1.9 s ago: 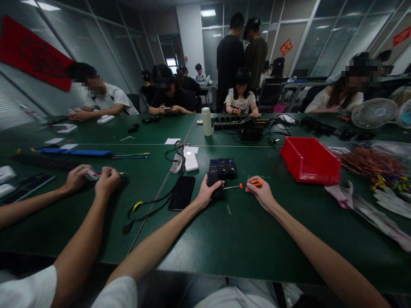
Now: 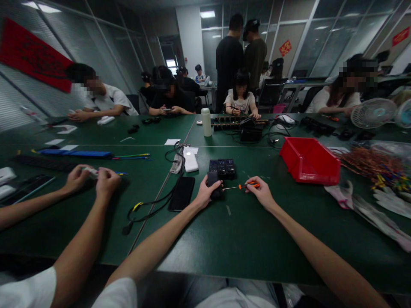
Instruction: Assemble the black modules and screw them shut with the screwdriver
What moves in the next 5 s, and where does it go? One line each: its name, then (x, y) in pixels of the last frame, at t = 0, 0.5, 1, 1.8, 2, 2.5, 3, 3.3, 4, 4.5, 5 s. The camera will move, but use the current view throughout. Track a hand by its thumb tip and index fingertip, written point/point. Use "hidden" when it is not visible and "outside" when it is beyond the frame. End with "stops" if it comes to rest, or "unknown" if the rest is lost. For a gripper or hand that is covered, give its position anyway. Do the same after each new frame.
orange and black screwdriver: (243, 187) (244, 185) (245, 184) (237, 197) (236, 197) (237, 197) (234, 197) (234, 196) (236, 184) (237, 187) (237, 187)
closed black module: (215, 185) (215, 185) (215, 185) (221, 190) (220, 190) (220, 189) (218, 185) (216, 185) (220, 184) (225, 191) (224, 191)
left hand: (220, 183)/(217, 176) (220, 182)/(217, 176) (220, 183)/(217, 176) (229, 192)/(222, 180) (229, 192)/(221, 179) (229, 191)/(221, 178) (228, 191)/(221, 177) (227, 191)/(220, 177) (226, 186)/(221, 177) (230, 192)/(229, 183) (229, 191)/(229, 183)
right hand: (249, 185)/(249, 183) (248, 186)/(250, 179) (248, 186)/(251, 182) (232, 198)/(231, 195) (231, 202)/(230, 196) (232, 201)/(231, 194) (229, 200)/(228, 195) (228, 200)/(227, 194) (238, 190)/(233, 186) (229, 212)/(231, 182) (227, 211)/(230, 183)

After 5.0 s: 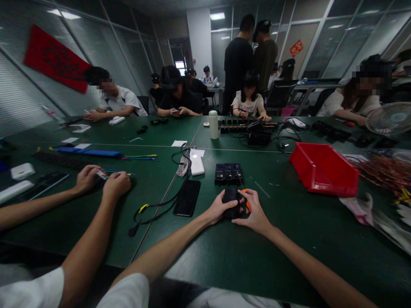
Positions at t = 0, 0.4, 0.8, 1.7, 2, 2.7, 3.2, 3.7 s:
orange and black screwdriver: (246, 197) (249, 200) (254, 198) (266, 192) stops
closed black module: (233, 203) (227, 199) (209, 179) (212, 179) (213, 181) (218, 177) stops
black module cover: (229, 172) (229, 172) (229, 172) (229, 172) (229, 172) (232, 173) (247, 181) (247, 183)
black module cover: (238, 173) (238, 173) (238, 173) (238, 173) (238, 173) (242, 174) (254, 181) (256, 182)
left hand: (237, 202)/(237, 192) (231, 193)/(228, 185) (209, 170)/(208, 165) (217, 167)/(210, 165) (218, 168)/(212, 166) (241, 188)/(242, 167) (251, 198)/(253, 174) (255, 200)/(257, 175)
right hand: (235, 222)/(239, 191) (240, 209)/(242, 190) (249, 200)/(248, 190) (265, 194)/(263, 186) stops

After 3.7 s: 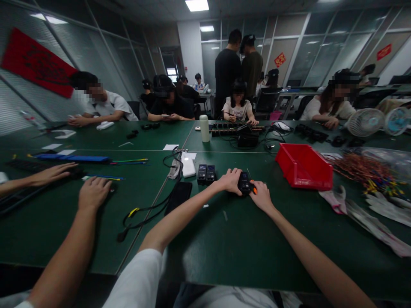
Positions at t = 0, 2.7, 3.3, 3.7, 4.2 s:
orange and black screwdriver: (254, 188) hidden (257, 180) (259, 181) (260, 183)
black module cover: (236, 181) (239, 169) (220, 170) (220, 169) hidden
black module cover: (244, 181) (247, 169) (228, 170) (228, 168) hidden
left hand: (242, 196)/(244, 173) (244, 181)/(243, 157) (228, 182)/(228, 161) (227, 179)/(226, 159) unknown

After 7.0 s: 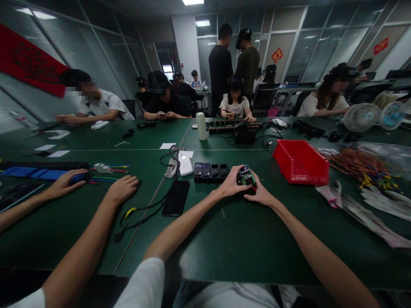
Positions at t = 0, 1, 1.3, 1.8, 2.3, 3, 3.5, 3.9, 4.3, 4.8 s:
module base with circuit board: (243, 176) (229, 189) (229, 192) hidden hidden (231, 170) stops
module base with circuit board: (249, 179) (232, 196) (234, 194) (251, 181) (249, 184) (236, 193) (231, 194) stops
left hand: (251, 187)/(246, 166) (227, 205)/(233, 181) (228, 206)/(235, 183) (241, 191)/(248, 164) (238, 186)/(245, 163) (231, 199)/(236, 181) (232, 207)/(229, 182) (231, 208)/(229, 183) (230, 208)/(230, 182) (229, 205)/(227, 178)
right hand: (245, 196)/(251, 169) (246, 191)/(244, 181) (237, 207)/(235, 182) (245, 191)/(253, 168) (245, 195)/(250, 172) (234, 205)/(235, 179) (231, 207)/(231, 181) (232, 208)/(229, 184) stops

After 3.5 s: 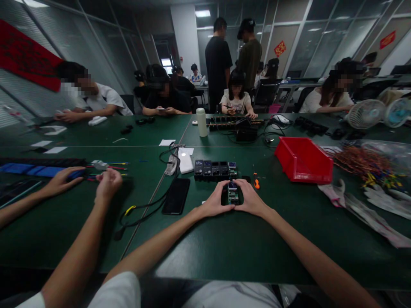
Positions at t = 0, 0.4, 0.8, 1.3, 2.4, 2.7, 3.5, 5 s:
right hand: (233, 207)/(233, 181) (234, 207)/(231, 183) (235, 207)/(231, 181) (234, 205)/(229, 181) (234, 195)/(231, 179) stops

